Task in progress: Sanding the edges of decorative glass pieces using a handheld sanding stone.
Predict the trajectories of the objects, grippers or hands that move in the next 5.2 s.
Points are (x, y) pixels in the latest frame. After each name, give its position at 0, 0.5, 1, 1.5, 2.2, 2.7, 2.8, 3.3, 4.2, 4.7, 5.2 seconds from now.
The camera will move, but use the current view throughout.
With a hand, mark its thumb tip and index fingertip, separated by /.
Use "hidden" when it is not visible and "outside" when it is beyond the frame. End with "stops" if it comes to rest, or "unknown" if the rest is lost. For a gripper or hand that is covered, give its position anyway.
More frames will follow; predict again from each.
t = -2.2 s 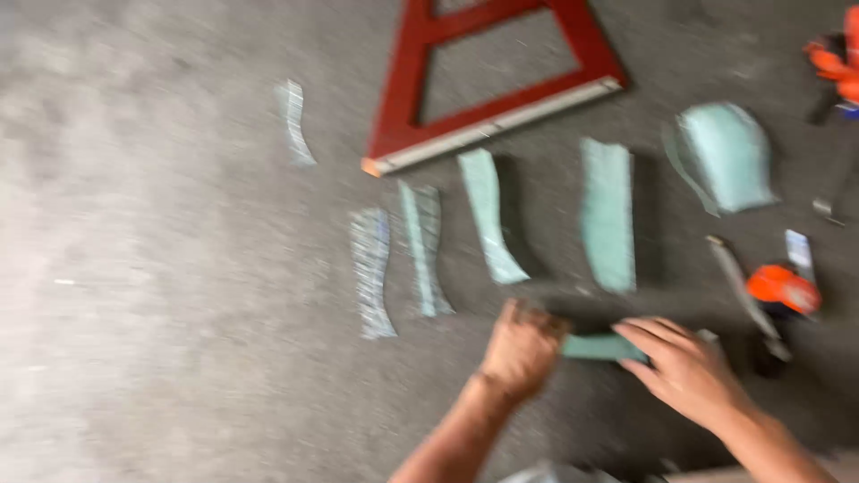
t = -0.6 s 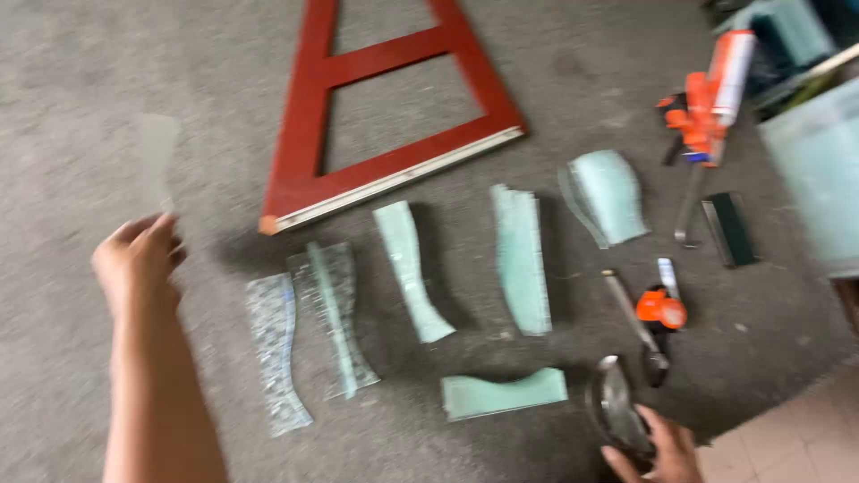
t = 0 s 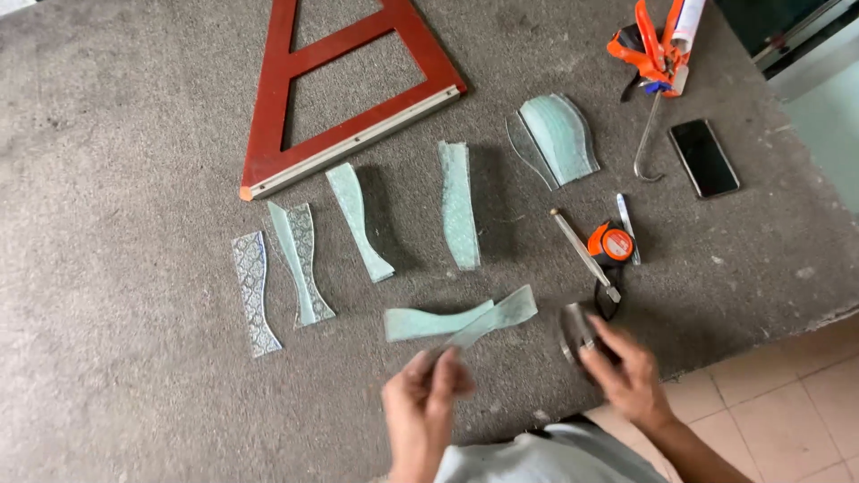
clear wavy glass piece: (486, 323) (557, 339) (570, 345) (567, 344) (551, 335) (563, 360) (554, 353) (571, 350) (563, 352) (541, 362) (534, 348)
dark half-round sanding stone: (584, 338) (548, 378) (568, 355) (557, 357) (534, 377) (606, 316) (599, 340) (578, 383) (572, 390) (620, 331) (548, 384)
left hand: (450, 355)/(460, 353) (528, 376)/(528, 374) (526, 376)/(527, 399) (520, 380)/(524, 389) (519, 376)/(515, 375) (515, 385)/(520, 359) (519, 383)/(526, 352) (525, 388)/(527, 363) (513, 399)/(518, 375) (511, 391)/(511, 398) (492, 374)/(505, 401)
right hand: (586, 354)/(586, 315) (564, 397)/(534, 343) (571, 383)/(553, 335) (566, 376)/(554, 334) (555, 395)/(527, 343) (609, 326)/(602, 292) (626, 370)/(598, 327) (600, 402)/(565, 351) (593, 404)/(552, 351) (626, 341)/(617, 301) (562, 408)/(535, 361)

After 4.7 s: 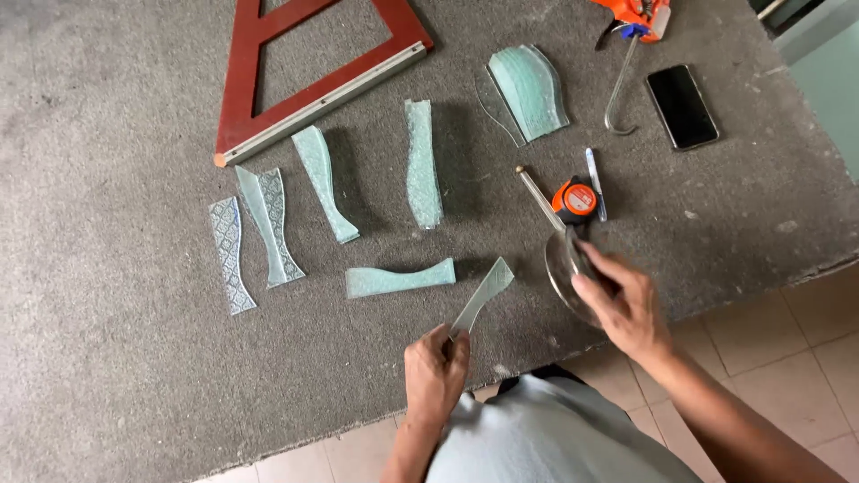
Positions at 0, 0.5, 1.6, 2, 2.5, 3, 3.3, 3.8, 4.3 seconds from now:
clear wavy glass piece: (476, 303) (476, 290) (483, 293) (478, 298) (480, 304) (482, 301) (482, 291) (490, 287) (478, 272)
dark half-round sanding stone: (572, 275) (493, 327) (517, 312) (498, 327) (513, 307) (563, 305) (560, 304) (532, 303) (514, 294)
left hand: (462, 334)/(465, 342) (448, 319)/(462, 345) (448, 323)/(460, 349) (449, 324)/(462, 350) (447, 327)/(460, 354) (451, 325)/(453, 313) (472, 331)/(459, 299) (464, 291)/(465, 297) (463, 289)/(459, 288)
right hand: (575, 283)/(573, 245) (502, 348)/(484, 306) (515, 341)/(510, 299) (503, 356)/(493, 310) (515, 329)/(513, 288) (570, 319)/(567, 281) (569, 315)/(565, 279) (538, 325)/(528, 278) (523, 322)/(520, 270)

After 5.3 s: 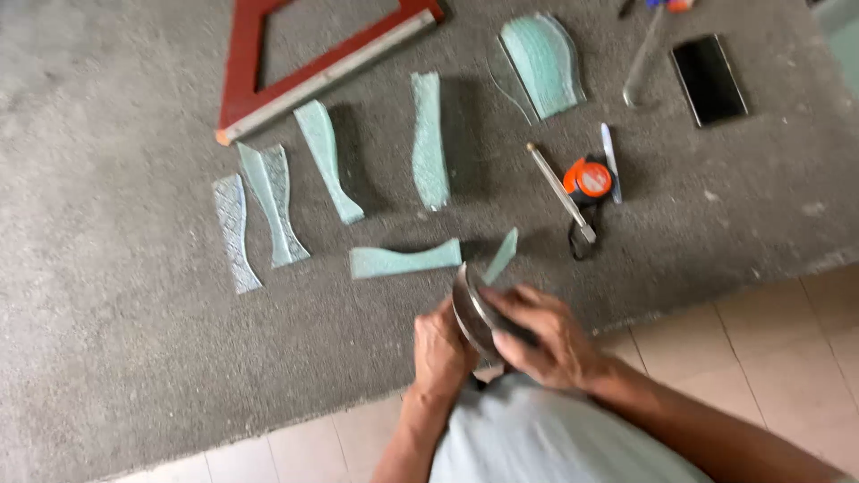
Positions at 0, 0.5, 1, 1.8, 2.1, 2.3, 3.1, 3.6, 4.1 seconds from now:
clear wavy glass piece: (489, 275) (467, 293) (476, 295) (505, 274) (506, 278) (494, 276) (404, 241) (410, 245) (415, 247)
dark half-round sanding stone: (481, 314) (499, 267) (536, 249) (547, 281) (547, 206) (518, 253) (493, 289) (525, 248) (500, 285)
left hand: (462, 320)/(465, 308) (459, 315)/(458, 324) (464, 350)/(470, 346) (516, 282)/(530, 304) (513, 292)/(521, 325) (507, 290)/(515, 319) (373, 235)/(411, 231) (370, 241)/(410, 228) (414, 244)/(413, 250)
right hand: (496, 322)/(477, 274) (504, 282)/(501, 244) (539, 253)/(541, 228) (545, 300)/(544, 255) (544, 221)/(548, 189) (516, 256)/(524, 214) (490, 321)/(489, 262) (526, 274)/(526, 223) (497, 315)/(500, 261)

